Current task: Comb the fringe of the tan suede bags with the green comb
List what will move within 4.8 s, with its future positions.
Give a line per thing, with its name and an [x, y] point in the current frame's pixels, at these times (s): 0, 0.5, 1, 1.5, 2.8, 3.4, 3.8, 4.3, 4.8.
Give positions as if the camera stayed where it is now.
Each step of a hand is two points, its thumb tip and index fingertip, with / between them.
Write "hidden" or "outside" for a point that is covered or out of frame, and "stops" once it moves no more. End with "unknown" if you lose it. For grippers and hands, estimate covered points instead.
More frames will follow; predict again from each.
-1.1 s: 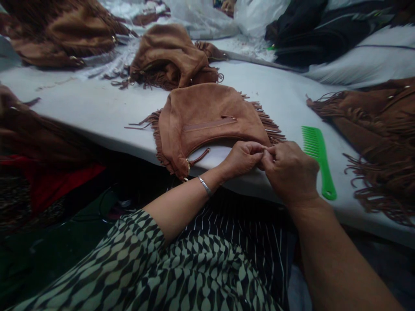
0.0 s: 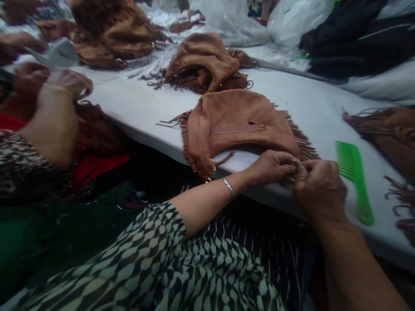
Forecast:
left hand: [302, 169]/[302, 168] [301, 168]/[303, 163] [309, 170]/[303, 162] [307, 164]/[304, 162] [232, 160]/[234, 162] [239, 146]/[237, 156] [241, 151]/[233, 159] stops
right hand: [299, 166]/[300, 166] [307, 180]/[305, 191] [299, 164]/[295, 166] [302, 170]/[304, 177] [235, 157]/[243, 153] [240, 143]/[240, 141] [240, 144]/[241, 149] stops

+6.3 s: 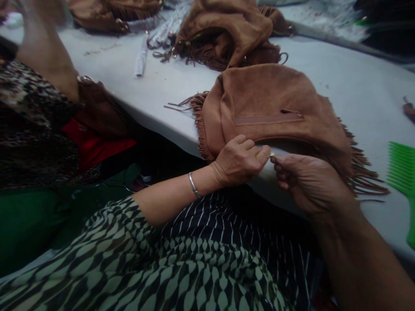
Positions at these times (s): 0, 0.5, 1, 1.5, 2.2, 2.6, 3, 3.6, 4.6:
left hand: [265, 156]/[264, 151] [263, 157]/[261, 153] [267, 154]/[263, 153] [266, 153]/[263, 153] [266, 147]/[266, 147] [263, 148]/[262, 149] [265, 152]/[262, 151] [268, 145]/[260, 147] [260, 152]/[263, 154]
right hand: [271, 158]/[277, 164] [271, 155]/[277, 164] [269, 156]/[272, 162] [271, 153]/[270, 160] [272, 151]/[271, 158] [268, 150]/[267, 158] [292, 144]/[288, 152] [274, 212]/[270, 217] [268, 153]/[265, 151]

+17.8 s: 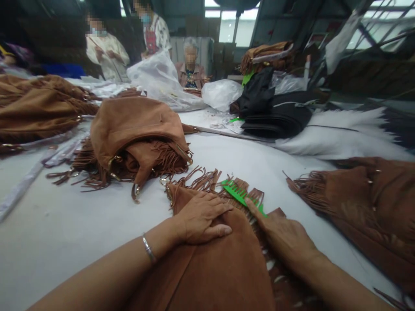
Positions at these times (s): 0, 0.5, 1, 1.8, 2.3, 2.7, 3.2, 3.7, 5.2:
green plastic comb: [244, 197] [246, 177] [241, 179] [251, 161] [250, 164] [249, 166] [249, 170] [240, 170] [241, 200]
left hand: [232, 233]/[235, 210] [228, 228]/[233, 212] [266, 218]/[261, 198] [263, 212]/[259, 196] [262, 219]/[261, 213] [277, 243]/[267, 235] [243, 179]/[233, 177] [247, 178]/[245, 183] [219, 160]/[215, 156]
right hand: [276, 223]/[250, 201] [264, 185]/[259, 181] [265, 187]/[260, 185] [252, 164]/[258, 170] unknown

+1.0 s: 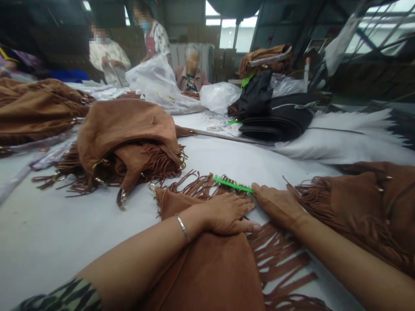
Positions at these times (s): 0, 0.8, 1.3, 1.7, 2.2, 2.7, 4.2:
green plastic comb: [236, 186] [247, 166] [246, 169] [245, 172] [244, 175] [234, 175] [235, 209]
left hand: [261, 232]/[257, 207] [257, 224]/[254, 205] [255, 234]/[255, 226] [271, 265]/[261, 253] [237, 186]/[227, 183] [240, 185]/[238, 190] [209, 165]/[206, 161]
right hand: [261, 195]/[257, 192] [248, 169]/[255, 176] unknown

